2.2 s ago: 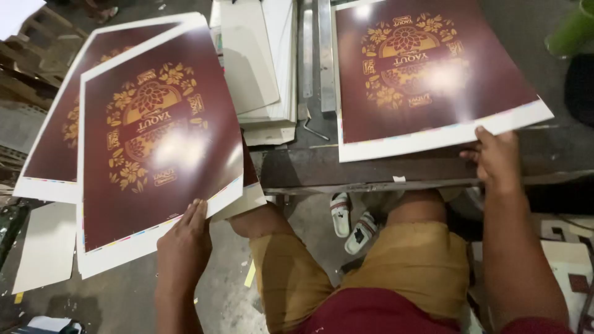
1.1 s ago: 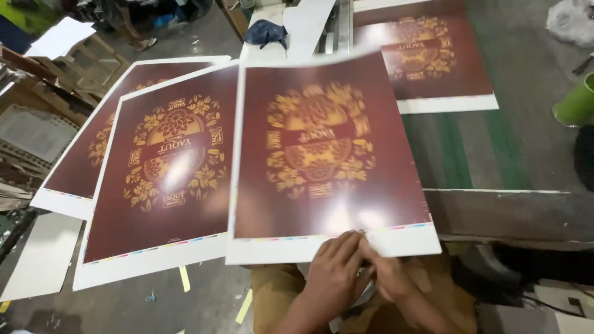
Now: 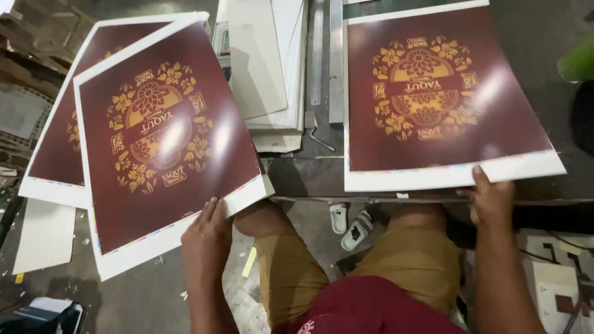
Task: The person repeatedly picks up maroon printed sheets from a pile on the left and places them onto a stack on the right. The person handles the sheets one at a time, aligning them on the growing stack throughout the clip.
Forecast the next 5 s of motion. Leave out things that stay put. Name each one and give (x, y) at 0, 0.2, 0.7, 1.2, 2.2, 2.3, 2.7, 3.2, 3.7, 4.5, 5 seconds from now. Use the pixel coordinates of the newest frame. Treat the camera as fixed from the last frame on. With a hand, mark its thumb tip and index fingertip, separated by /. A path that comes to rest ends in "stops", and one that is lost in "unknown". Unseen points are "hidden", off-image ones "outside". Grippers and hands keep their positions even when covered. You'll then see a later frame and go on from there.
maroon printed sheet: (422, 86) (428, 60) outside outside hidden hidden hidden hidden hidden hidden hidden
maroon printed sheet: (158, 127) (159, 127) (152, 115) (282, 105) (419, 69) (418, 59) (419, 5) (419, 5) (419, 5) hidden hidden
maroon printed sheet: hidden hidden (94, 200) (94, 200) (161, 113) (159, 116) (136, 123) (243, 121) (384, 93) (426, 71) (415, 26)
maroon printed sheet: hidden hidden hidden hidden hidden hidden (192, 128) (192, 128) (171, 110) (182, 107) (199, 114)
left hand: (228, 214)/(221, 198) (226, 216)/(220, 203) (250, 196)/(244, 189) (288, 201)/(276, 185) (231, 215)/(220, 196) (225, 214)/(217, 196) (158, 200)/(157, 199) (359, 210)/(348, 186) (249, 208)/(225, 181) (227, 195)/(223, 187) (264, 198)/(263, 189)
right hand: (477, 168)/(485, 161) (473, 125)/(478, 120) (371, 177)/(371, 164) (420, 165)/(419, 156) (508, 186)/(516, 175) (496, 165)/(502, 153) (472, 148)/(488, 140) (352, 188)/(344, 176) (488, 186)/(493, 170) (489, 165)/(498, 153) (418, 174)/(418, 164)

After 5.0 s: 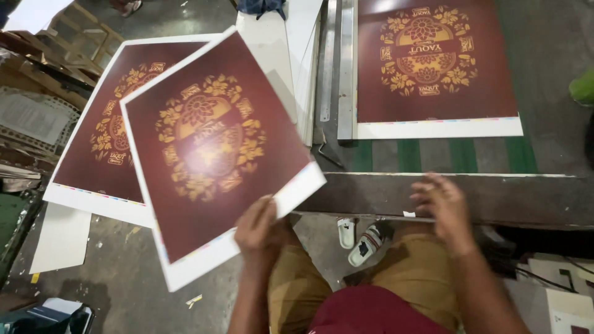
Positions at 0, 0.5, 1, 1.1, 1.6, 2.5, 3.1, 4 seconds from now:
maroon printed sheet: (212, 137) (326, 132) (439, 117) (449, 121) (462, 114) (421, 7) (421, 7) hidden
maroon printed sheet: (111, 121) (111, 121) (111, 121) (121, 107) (149, 108) (204, 125) (413, 103) (432, 80)
maroon printed sheet: hidden hidden hidden hidden hidden (107, 134) (107, 134) (139, 127)
left hand: (273, 212)/(273, 203) (296, 207)/(292, 194) (164, 205)/(147, 203) (160, 207)/(147, 200) (131, 198)/(123, 217) (292, 186)/(289, 189) (197, 191)/(176, 175) (182, 214)/(180, 223)
right hand: (427, 185)/(427, 175) (436, 191)/(438, 177) (560, 208)/(555, 201) (566, 212)/(560, 204) (556, 216)/(579, 202) (355, 208)/(352, 192) (487, 191)/(496, 181) (485, 151)/(486, 147)

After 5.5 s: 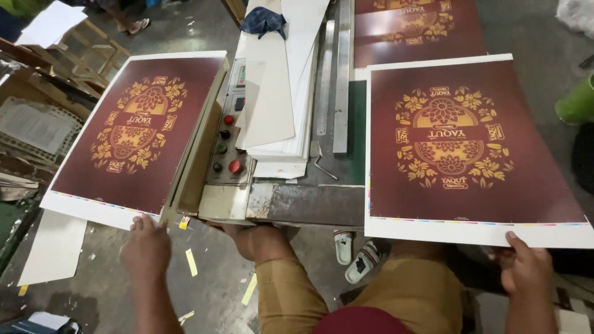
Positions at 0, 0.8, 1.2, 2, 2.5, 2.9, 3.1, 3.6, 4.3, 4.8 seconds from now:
maroon printed sheet: (452, 137) (435, 112) (412, 21) (412, 21) (412, 21) hidden hidden hidden hidden hidden
maroon printed sheet: (137, 125) (150, 128) (145, 130) (355, 133) (438, 129) (428, 113) (423, 88) (426, 48) (426, 48) hidden
maroon printed sheet: hidden hidden hidden (143, 122) (146, 117) (153, 123) (151, 124) (193, 138) (400, 124) (436, 134)
maroon printed sheet: hidden hidden hidden hidden hidden hidden hidden (115, 168) (172, 122) (187, 138)
left hand: (163, 220)/(143, 215) (162, 210)/(156, 221) (148, 208)/(149, 216) (214, 203)/(200, 188) (176, 202)/(164, 212) (178, 202)/(169, 216) (179, 202)/(173, 213) (266, 208)/(268, 204) (241, 198)/(219, 184) (230, 210)/(227, 222)
right hand: (510, 234)/(514, 224) (481, 188)/(480, 183) (459, 191)/(460, 182) (441, 218)/(443, 209) (514, 231)/(524, 221) (497, 200)/(501, 194) (485, 153)/(489, 147) (403, 200)/(401, 189) (487, 214)/(494, 197) (515, 232)/(525, 217)

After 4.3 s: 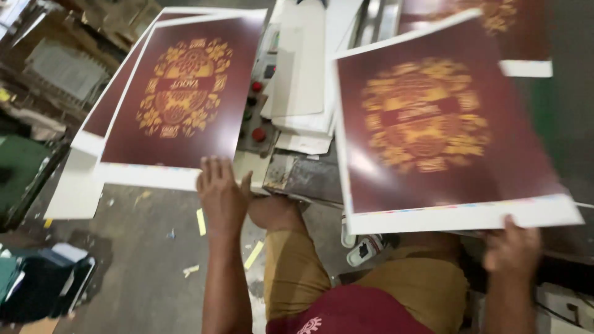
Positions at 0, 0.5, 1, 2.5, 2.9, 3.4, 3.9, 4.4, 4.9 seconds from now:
maroon printed sheet: (425, 113) (463, 128) (457, 89) (443, 49) hidden hidden hidden hidden hidden
maroon printed sheet: (184, 88) (199, 108) (197, 126) (461, 136) (468, 115) (479, 108) (479, 108) hidden hidden
maroon printed sheet: hidden hidden hidden (239, 91) (237, 92) (273, 170) (347, 164) (433, 164) (449, 147)
maroon printed sheet: hidden hidden hidden (143, 106) (143, 106) (143, 106) (143, 106) (143, 106) (130, 91)
left hand: (249, 175)/(228, 158) (238, 187)/(233, 198) (232, 181)/(206, 203) (269, 195)/(253, 169) (252, 194)/(251, 178) (321, 237)/(319, 227) (285, 214)/(281, 200) (172, 180)/(144, 169) (151, 177)/(145, 189)
right hand: (502, 217)/(513, 202) (529, 239)/(542, 226) (509, 179)/(511, 174) (521, 238)/(530, 228) (516, 198)/(522, 191) (407, 225)/(405, 208) (429, 228)/(429, 219) (523, 291)/(537, 278) (532, 271)/(554, 265)

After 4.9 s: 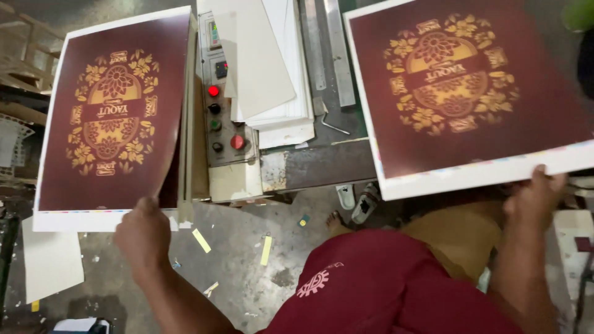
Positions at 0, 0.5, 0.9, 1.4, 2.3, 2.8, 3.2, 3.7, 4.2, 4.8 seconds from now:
maroon printed sheet: (447, 76) (433, 28) outside outside hidden hidden hidden hidden hidden hidden
maroon printed sheet: (113, 111) (141, 142) (311, 158) (381, 125) (497, 104) (569, 47) (569, 47) (569, 47) hidden hidden
maroon printed sheet: hidden hidden (124, 144) (124, 144) (122, 125) (126, 125) (284, 166) (387, 93) (470, 96) (443, 37)
left hand: (157, 201)/(155, 216) (185, 209)/(190, 219) (348, 161)/(348, 149) (298, 159)/(288, 143) (137, 213)/(137, 229) (137, 200)/(134, 219) (381, 159)/(369, 169) (299, 165)/(292, 152) (191, 203)/(153, 207) (172, 199)/(172, 214)
right hand: (539, 168)/(555, 156) (499, 104)/(500, 96) (386, 199)/(381, 163) (439, 177)/(438, 166) (500, 148)/(503, 139) (479, 151)/(481, 139) (372, 201)/(363, 176) (456, 172)/(455, 162) (544, 184)/(548, 172) (499, 115)/(497, 111)

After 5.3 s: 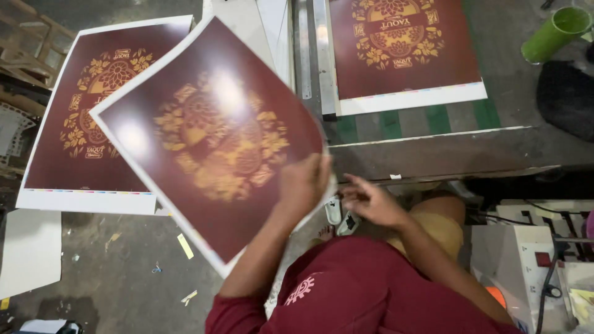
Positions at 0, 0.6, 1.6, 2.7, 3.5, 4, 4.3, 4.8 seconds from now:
maroon printed sheet: (221, 137) (348, 103) (417, 79) (390, 8) hidden hidden hidden hidden
maroon printed sheet: (93, 104) (93, 104) (110, 95) (242, 127) (414, 94) (387, 62) (388, 26) (388, 26)
maroon printed sheet: hidden hidden hidden (99, 104) (99, 104) (100, 107) (99, 99) (226, 120)
left hand: (328, 160)/(320, 169) (238, 161)/(235, 147) (129, 190)/(130, 197) (357, 159)/(345, 167) (163, 192)/(129, 196) (131, 192)/(130, 197) (125, 182)/(124, 195) (334, 154)/(323, 163)
right hand: (351, 197)/(348, 176) (428, 180)/(430, 172) (466, 163)/(471, 156) (337, 209)/(330, 193) (489, 181)/(497, 168) (455, 119)/(457, 114) (449, 107)/(448, 103) (336, 209)/(330, 176)

